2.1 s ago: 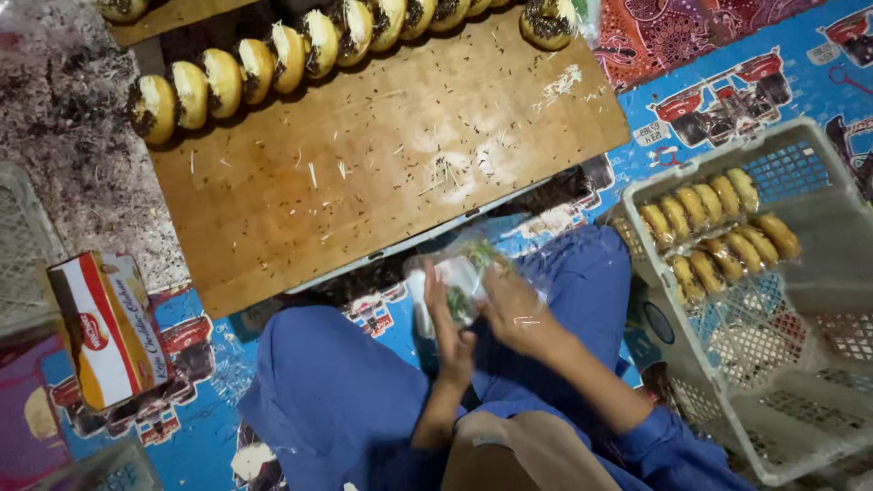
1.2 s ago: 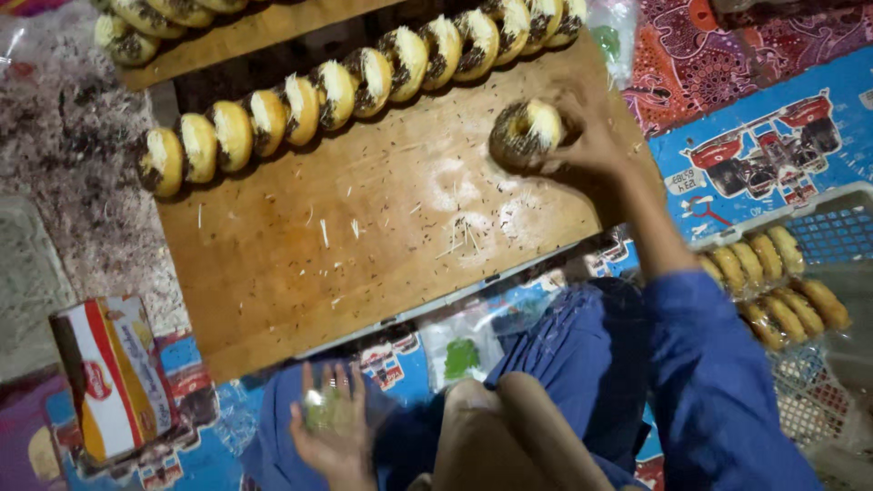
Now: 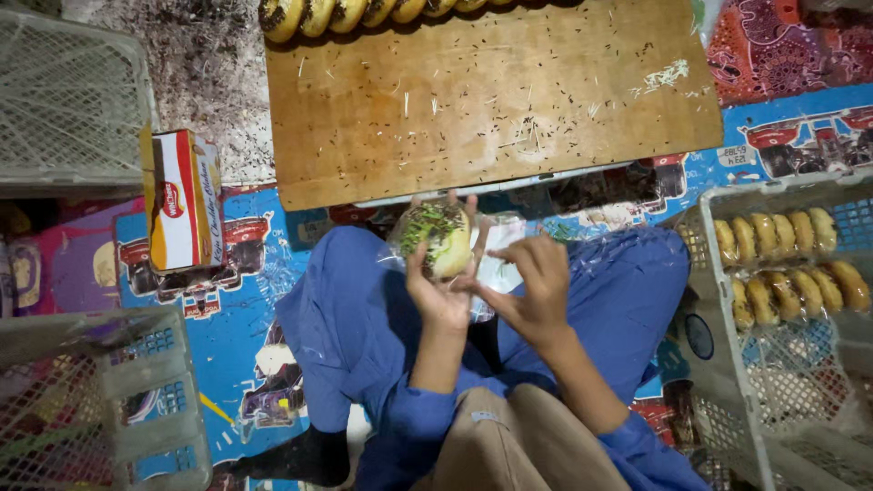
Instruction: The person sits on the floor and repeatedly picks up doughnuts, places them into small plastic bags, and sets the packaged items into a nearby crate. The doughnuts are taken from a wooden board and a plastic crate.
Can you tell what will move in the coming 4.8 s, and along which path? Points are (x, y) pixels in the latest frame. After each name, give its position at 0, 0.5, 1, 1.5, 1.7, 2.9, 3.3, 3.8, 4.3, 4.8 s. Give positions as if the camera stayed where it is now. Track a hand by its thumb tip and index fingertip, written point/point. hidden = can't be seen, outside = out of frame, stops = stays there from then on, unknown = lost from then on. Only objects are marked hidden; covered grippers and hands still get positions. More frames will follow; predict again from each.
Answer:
chocolate and cheese doughnut: (436, 241) (498, 347) (492, 351) (465, 321) (407, 272) (384, 278) (394, 283) (430, 246) (420, 247) (420, 247)
clear plastic bag with green logo: (431, 239) (500, 344) (491, 350) (467, 318) (406, 277) (384, 282) (394, 285) (430, 246) (420, 247) (420, 247)
clear plastic bag with green logo: (499, 252) (499, 252) (499, 252) (499, 252) (499, 252) (499, 252) (499, 252) (499, 252) (506, 296) (502, 306)
left hand: (424, 248)/(420, 202) (490, 311)/(498, 310) (479, 319)/(476, 316) (445, 301)/(455, 295) (386, 274)/(393, 251) (350, 290)/(347, 295) (368, 286)/(360, 290) (448, 244)/(430, 214) (492, 255)/(510, 262) (475, 266)/(492, 280)
right hand: (461, 288)/(490, 256) (484, 293)/(495, 293) (495, 322)/(471, 291) (526, 254)/(526, 243) (627, 220)/(630, 220) (417, 282)/(421, 294) (497, 278)/(502, 264) (540, 261)/(540, 260) (531, 279)/(534, 258) (509, 297)/(530, 269)

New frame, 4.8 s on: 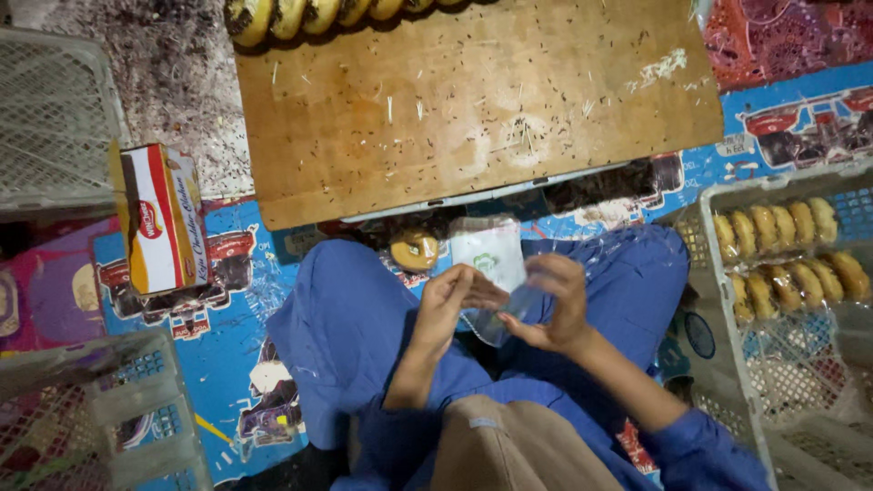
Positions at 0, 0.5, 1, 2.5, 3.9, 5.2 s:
chocolate and cheese doughnut: (247, 19) (247, 19) (247, 19) (247, 19) (429, 254) (513, 366)
clear plastic bag with green logo: (496, 311) (478, 301) (473, 314) (238, 307) (413, 255) (514, 371)
left hand: (467, 274)/(485, 287) (461, 276)/(482, 278) (451, 289)/(469, 293) (204, 316)/(212, 294) (391, 284)/(403, 206) (484, 342)/(477, 345)
right hand: (504, 307)/(524, 279) (473, 320)/(476, 279) (477, 322)/(464, 296) (269, 114)/(271, 101) (462, 289)/(471, 233) (511, 358)/(483, 328)

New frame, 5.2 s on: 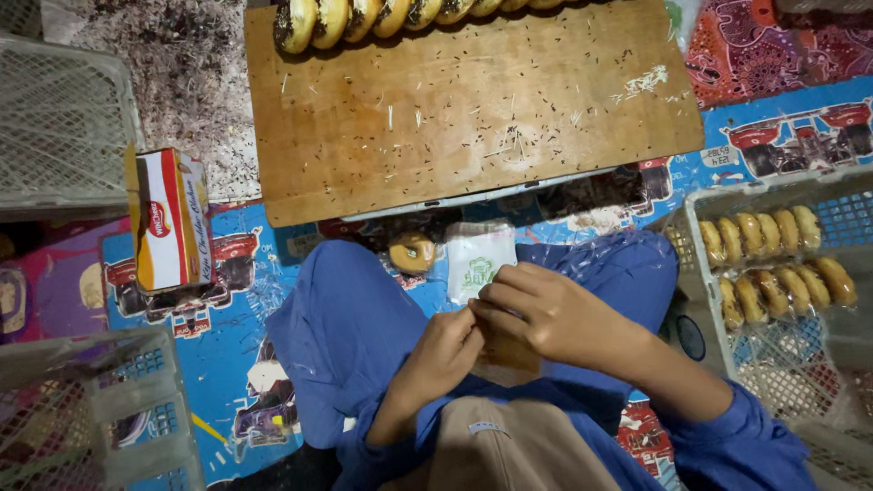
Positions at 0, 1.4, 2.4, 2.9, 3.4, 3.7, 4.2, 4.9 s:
chocolate and cheese doughnut: (507, 348) (395, 281) (426, 325) (384, 302) (413, 244) (420, 240) (412, 248) (412, 248)
chocolate and cheese doughnut: (295, 23) (295, 23) (295, 23) (295, 23) (295, 23) (295, 23) (295, 23) (291, 5)
clear plastic bag with green logo: (507, 351) (395, 283) (427, 327) (384, 304) (413, 245) (420, 240) (412, 248) (412, 248)
clear plastic bag with green logo: (480, 263) (480, 263) (480, 263) (480, 263) (480, 263) (471, 258) (502, 224) (237, 279)
left hand: (480, 328)/(474, 332) (371, 291)/(373, 266) (387, 286)/(390, 290) (361, 321)/(359, 326) (394, 249)/(386, 246) (435, 251)/(423, 227) (534, 271)/(540, 253) (222, 292)/(231, 280)
right hand: (504, 331)/(477, 302) (602, 229)/(602, 200) (448, 269)/(442, 281) (412, 312)/(417, 317) (488, 252)/(490, 229) (485, 250)/(482, 232) (514, 268)/(503, 246) (301, 79)/(294, 2)

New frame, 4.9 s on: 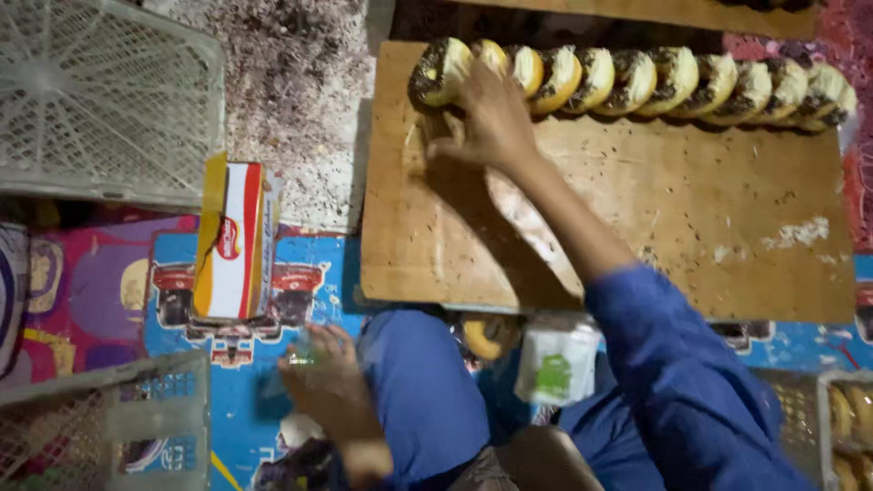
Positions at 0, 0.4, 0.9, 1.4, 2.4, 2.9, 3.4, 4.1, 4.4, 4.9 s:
chocolate and cheese doughnut: (439, 74) (430, 154) (544, 429) outside outside outside outside outside outside (439, 429)
clear plastic bag with green logo: (308, 359) (315, 322) (520, 449) outside outside outside outside outside outside (444, 435)
left hand: (285, 360)/(297, 348) (281, 345)/(303, 300) (432, 375)/(457, 322) (490, 443)/(503, 370) (530, 437)/(518, 401) outside (551, 479)/(563, 467) (510, 435)/(525, 428) (485, 433)/(487, 445) (401, 431)/(399, 440)
right hand: (429, 154)/(446, 75) (429, 186)/(449, 125) (511, 421)/(551, 371) (545, 485)/(596, 436) outside outside (656, 420)/(669, 406) (557, 447)/(555, 437) (552, 436)/(534, 447) (462, 430)/(466, 438)

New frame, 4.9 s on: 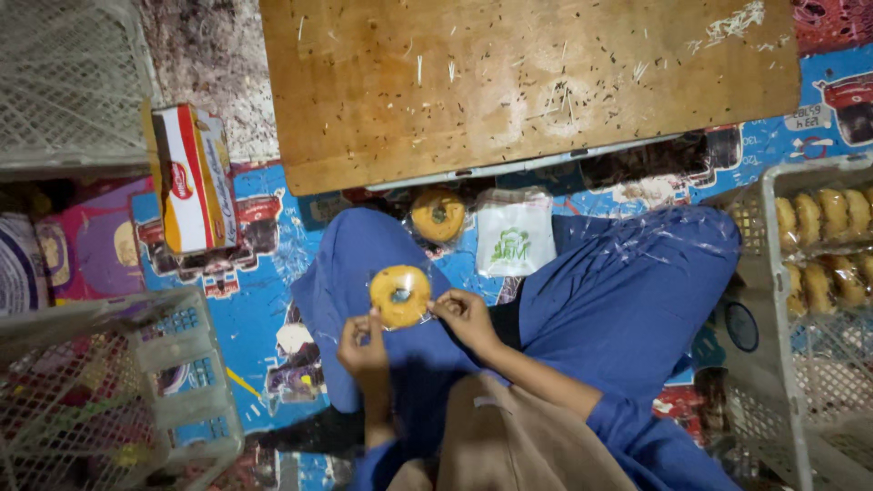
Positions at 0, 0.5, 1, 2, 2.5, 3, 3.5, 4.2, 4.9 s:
chocolate and cheese doughnut: (401, 295) (426, 242) (442, 211) (435, 216) stops
chocolate and cheese doughnut: outside outside outside outside outside (386, 135) (426, 246) (436, 271) (532, 372)
clear plastic bag with green logo: (401, 296) (426, 243) (442, 211) (435, 216) stops
clear plastic bag with green logo: (514, 236) (514, 236) (517, 228) (538, 172) (273, 233) (261, 177) (384, 250) (426, 290) (535, 390)
left hand: (373, 307)/(373, 315) (402, 252)/(393, 262) (463, 221)/(416, 202) (518, 272)/(492, 196) (275, 250)/(285, 229) (259, 214)/(288, 171) (368, 262)/(382, 178) (424, 287)/(455, 200) (500, 320)/(502, 320)
right hand: (429, 296)/(435, 304) (461, 234)/(465, 232) (497, 218)/(498, 212) (543, 224)/(561, 163) (364, 1)/outside (410, 181)/(422, 116) (448, 279)/(473, 227) (496, 323)/(490, 325) (525, 335)/(500, 309)

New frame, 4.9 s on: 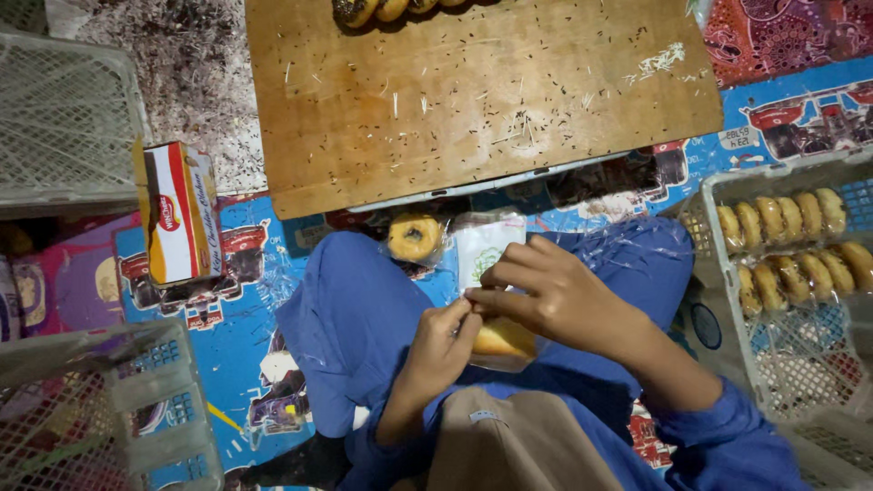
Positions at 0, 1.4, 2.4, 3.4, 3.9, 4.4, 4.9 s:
chocolate and cheese doughnut: (502, 340) (435, 295) (388, 262) (421, 209) (418, 264) (389, 294) (331, 279)
clear plastic bag with green logo: (502, 342) (447, 317) (391, 277) (417, 231) (416, 287) (400, 309) (353, 290)
left hand: (477, 313)/(478, 314) (406, 280)/(411, 282) (368, 295)/(364, 303) (393, 238)/(385, 242) (370, 249)/(368, 253) (344, 260)/(344, 266) (324, 314)/(326, 317)
right hand: (497, 314)/(472, 290) (473, 271)/(449, 279) (417, 281)/(424, 264) (440, 256)/(450, 250) (442, 239)/(443, 239) (418, 248)/(415, 264) (386, 283)/(387, 287)

